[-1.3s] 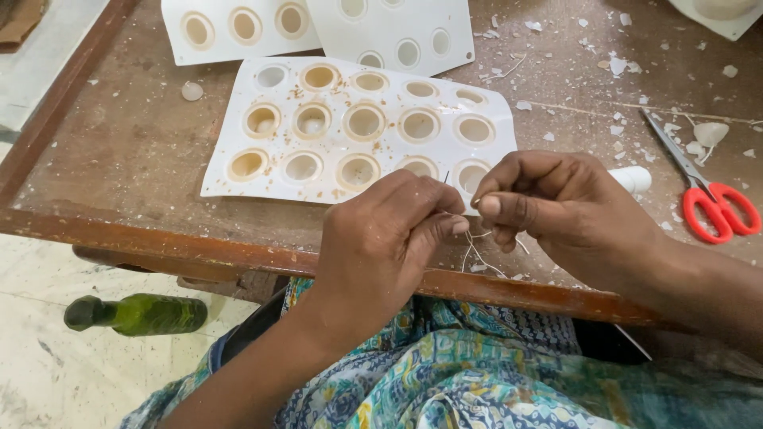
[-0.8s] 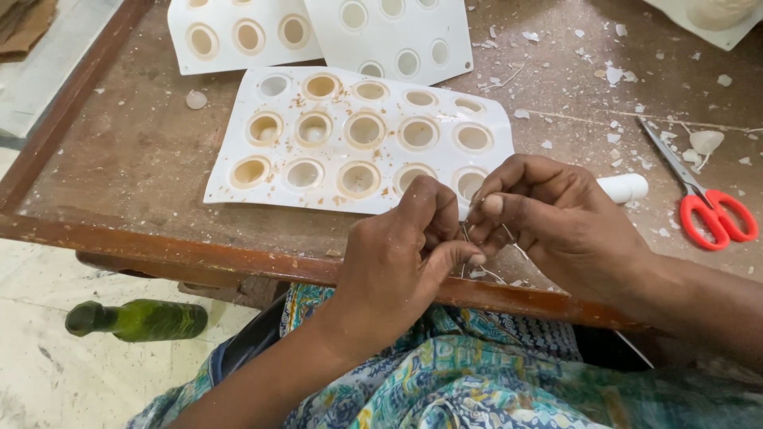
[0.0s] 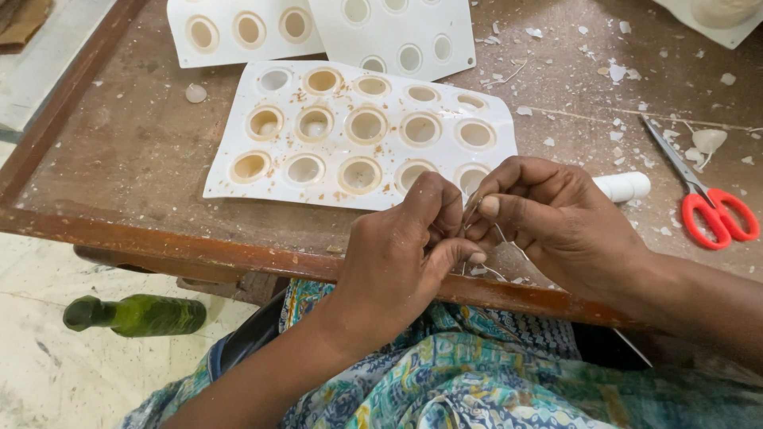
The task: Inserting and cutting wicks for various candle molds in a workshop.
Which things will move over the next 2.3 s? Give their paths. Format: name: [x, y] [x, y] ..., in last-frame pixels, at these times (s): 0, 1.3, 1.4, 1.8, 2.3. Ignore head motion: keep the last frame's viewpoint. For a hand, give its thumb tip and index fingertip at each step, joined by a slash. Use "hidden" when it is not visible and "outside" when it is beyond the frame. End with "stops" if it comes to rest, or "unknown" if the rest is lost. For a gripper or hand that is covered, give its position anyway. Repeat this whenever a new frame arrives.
thin metal needle: [464, 224] [464, 250] [462, 249] [462, 251] [507, 207]
white wick thread: [507, 240] [515, 248] [517, 250] [462, 215] [538, 222]
white thread spool: [620, 187] [620, 187] [620, 187] [620, 187] [568, 201]
left hand: [480, 246]/[448, 213] [466, 218]/[467, 197] [465, 219]/[463, 204] [452, 210]/[446, 202] [441, 197]/[430, 193]
right hand: [495, 202]/[479, 205] [488, 217]/[473, 221] [482, 221]/[469, 227] [477, 223]/[466, 229] [548, 146]/[531, 161]

